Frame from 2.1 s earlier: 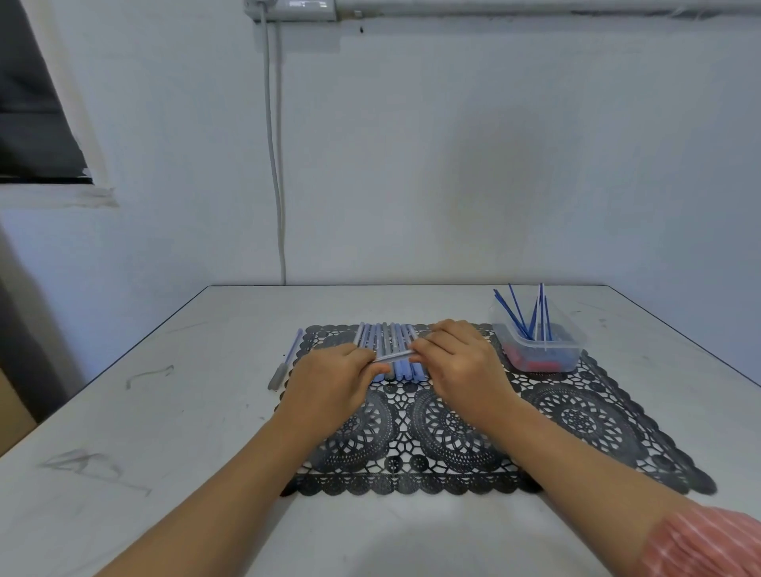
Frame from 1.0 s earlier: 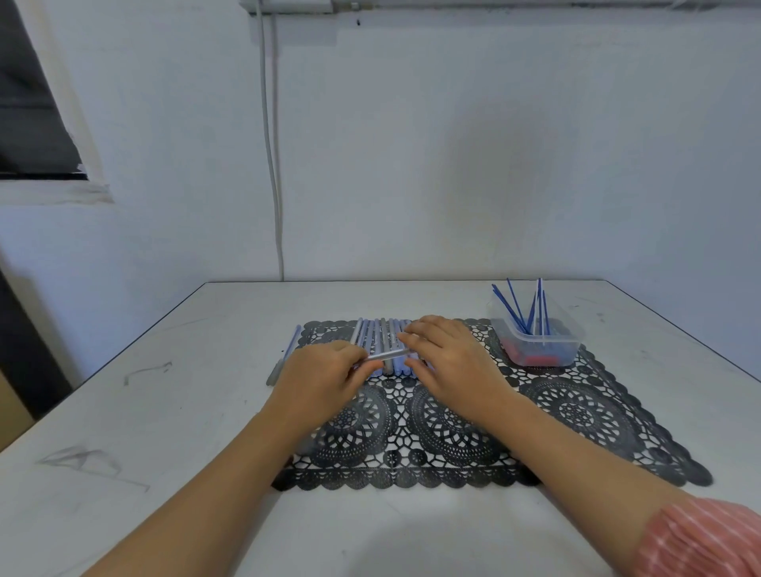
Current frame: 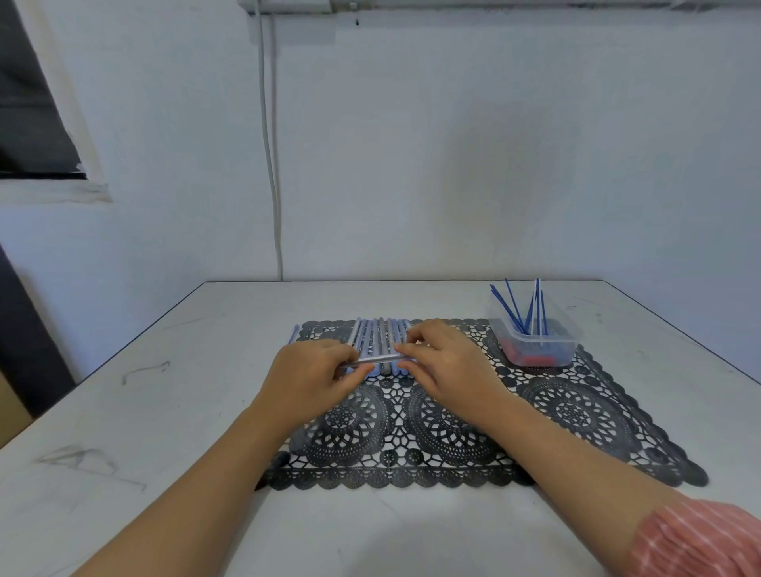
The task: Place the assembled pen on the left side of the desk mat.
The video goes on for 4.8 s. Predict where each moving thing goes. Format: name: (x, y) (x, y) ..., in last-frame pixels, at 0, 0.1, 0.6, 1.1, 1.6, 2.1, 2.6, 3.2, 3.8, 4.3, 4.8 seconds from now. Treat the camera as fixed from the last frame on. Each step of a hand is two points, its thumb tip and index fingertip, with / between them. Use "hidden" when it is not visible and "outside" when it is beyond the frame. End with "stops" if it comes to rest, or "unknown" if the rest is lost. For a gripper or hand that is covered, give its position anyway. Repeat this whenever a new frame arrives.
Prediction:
translucent blue pen: (371, 359) (371, 358) (364, 343) (369, 343) (359, 340) (357, 341) stops
thin dark pen refill: hidden hidden hidden hidden (401, 341) (398, 341) (400, 342) (399, 346) (394, 348) (406, 347) (455, 364)
left hand: (373, 361)/(360, 369) (373, 361)/(361, 368) (361, 345)/(346, 347) (364, 339)/(357, 336) (353, 339)/(347, 337) (350, 343)/(344, 340) stops
right hand: (400, 359)/(399, 348) (402, 358)/(402, 349) (420, 354)/(405, 344) (419, 353)/(405, 347) (433, 332)/(421, 306) (449, 351)/(438, 350) (431, 362)/(420, 356) (437, 335)/(423, 325) (406, 355)/(390, 331) (441, 371)/(423, 355) (464, 350)/(447, 357)

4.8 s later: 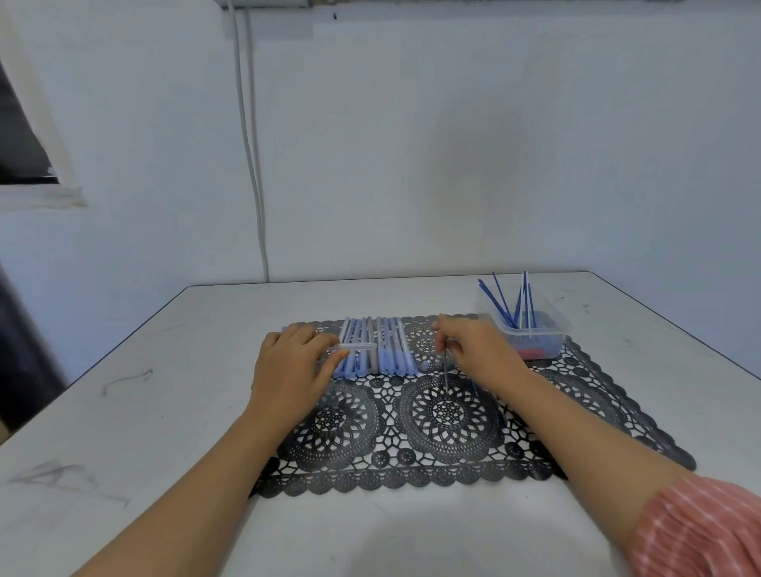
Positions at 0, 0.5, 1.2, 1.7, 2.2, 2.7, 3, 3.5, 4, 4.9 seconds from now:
thin dark pen refill: (445, 360) (450, 371) (478, 366) stops
blue pen refill: hidden hidden hidden (523, 295) (500, 248) (433, 290) (425, 317) (422, 331) (418, 333) (401, 338)
left hand: (342, 348)/(335, 346) (345, 349)/(339, 347) (346, 348)/(339, 348) (346, 349)/(339, 349) (347, 348)/(340, 345) (357, 352)/(339, 349) (358, 354)/(345, 346) (355, 352)/(344, 343) (357, 354)/(345, 345) (363, 356)/(350, 348)
right hand: (454, 346)/(436, 354) (460, 353)/(435, 354) (517, 307)/(507, 311) (511, 316)/(513, 319) (512, 271)/(494, 262) (433, 289)/(428, 282) (449, 333)/(407, 304) (444, 347)/(388, 324) (431, 353)/(386, 329) (405, 334)/(416, 331)

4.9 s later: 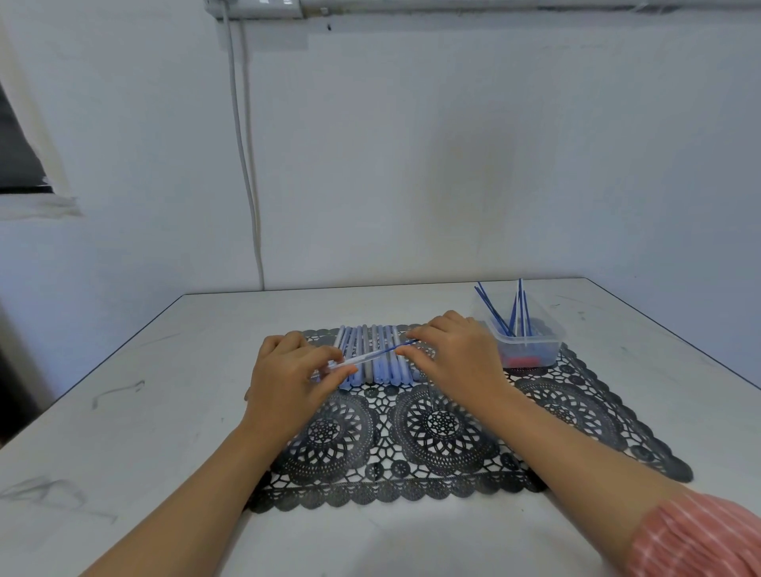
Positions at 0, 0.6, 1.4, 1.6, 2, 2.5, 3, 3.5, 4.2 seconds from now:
translucent blue pen: (348, 362) (353, 363) (353, 369) (355, 368) (357, 360) (354, 359) (355, 361) (357, 366) (364, 373)
blue pen refill: (395, 347) (375, 357) (377, 358) (378, 358) (379, 358) (377, 357) (378, 359) (380, 365) hidden
small blue pen tip: (416, 374) (416, 374) (416, 374) (416, 374) (416, 374) (416, 374) (414, 371) (394, 357) (395, 367)
left hand: (356, 366)/(344, 358) (358, 367)/(344, 358) (352, 365)/(343, 359) (353, 365)/(342, 357) (355, 364)/(343, 355) (352, 362)/(340, 355) (355, 365)/(343, 359) (356, 369)/(343, 364) (362, 373)/(348, 373)
right hand: (399, 343)/(410, 340) (408, 362)/(389, 349) (380, 380)/(386, 378) (378, 373)/(387, 376) (409, 323)/(395, 342) (431, 360)/(421, 351) (414, 371)/(409, 365) (404, 367)/(389, 354) (395, 369)/(386, 356)

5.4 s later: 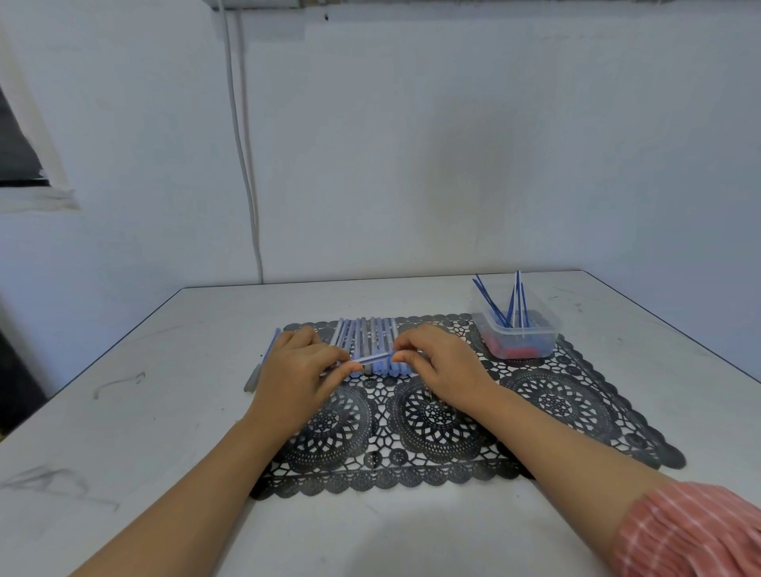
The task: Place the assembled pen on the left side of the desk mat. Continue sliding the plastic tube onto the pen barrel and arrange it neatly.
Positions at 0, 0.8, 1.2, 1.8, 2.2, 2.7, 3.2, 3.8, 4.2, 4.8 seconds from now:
translucent blue pen: (363, 359) (366, 361) (365, 360) (365, 361) (366, 361) (359, 353) (238, 336) (250, 353) (252, 353) (254, 360)
left hand: (359, 359)/(347, 360) (361, 358)/(350, 360) (359, 359)/(348, 360) (360, 360)/(349, 360) (364, 363)/(348, 358) (352, 355)/(345, 343) (238, 346)/(242, 338) (249, 367)/(258, 361) (246, 352)/(259, 351) (237, 352)/(240, 371)
right hand: (396, 350)/(393, 350) (389, 357)/(388, 349) (388, 358)/(387, 345) (390, 357)/(388, 352) (394, 347)/(389, 355) (392, 346)/(388, 356) (401, 356)/(393, 349) (405, 360)/(398, 360) (403, 365)/(403, 364) (418, 352)/(411, 353)

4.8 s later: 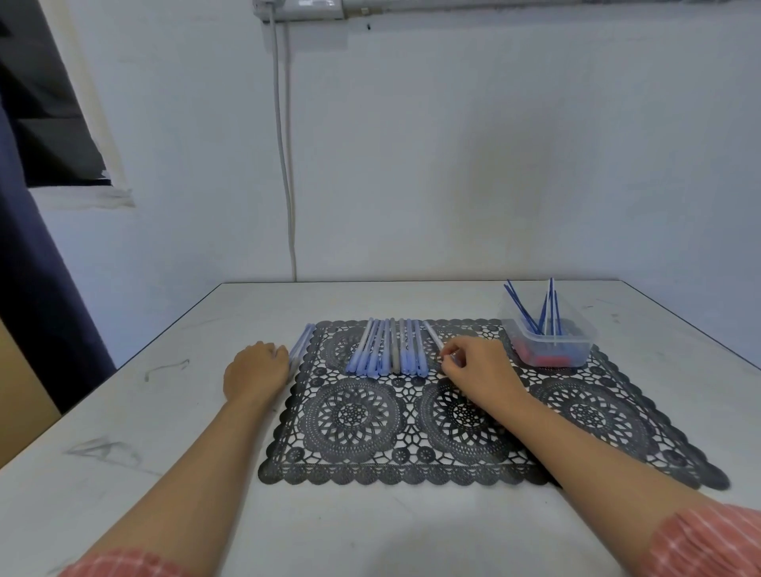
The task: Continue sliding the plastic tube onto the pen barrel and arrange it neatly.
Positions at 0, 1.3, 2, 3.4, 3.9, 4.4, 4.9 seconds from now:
white and blue pen: (439, 344) (384, 341) (395, 365) (404, 370) (400, 371) (400, 371) (393, 361)
left hand: (273, 345)/(275, 364) (382, 345)/(380, 364) (404, 365)/(391, 363) (405, 371)/(402, 367) (404, 374)/(398, 371) (406, 372)/(397, 370) (402, 361)/(390, 356)
right hand: (447, 355)/(440, 355) (426, 340)/(419, 306) (412, 364)/(411, 359) (413, 371)/(408, 357) (412, 375)/(404, 361) (411, 371)/(402, 361) (414, 362)/(404, 353)

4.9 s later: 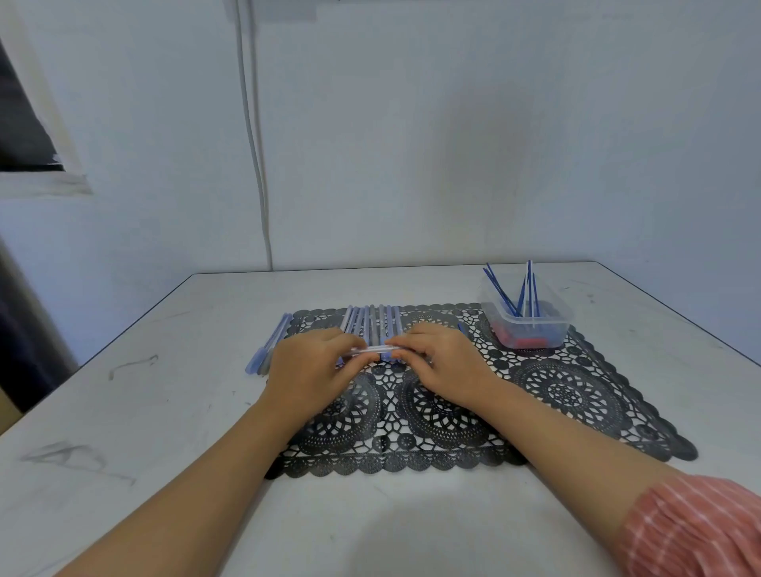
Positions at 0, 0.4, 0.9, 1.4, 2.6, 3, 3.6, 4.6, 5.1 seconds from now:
small blue pen tip: hidden hidden hidden hidden (421, 337) (417, 357) (415, 362) (422, 357) hidden
left hand: (381, 348)/(368, 343) (376, 344)/(366, 341) (369, 343)/(361, 343) (371, 343)/(365, 345) (363, 337)/(355, 340) (362, 336)/(354, 339) (363, 337)/(355, 340) stops
right hand: (393, 349)/(383, 340) (421, 360)/(392, 339) (401, 348)/(390, 346) (405, 345)/(387, 343) (417, 328)/(425, 334) (412, 356)/(414, 347) (413, 361)/(409, 355) (424, 323)/(409, 316) (395, 359)/(371, 342)

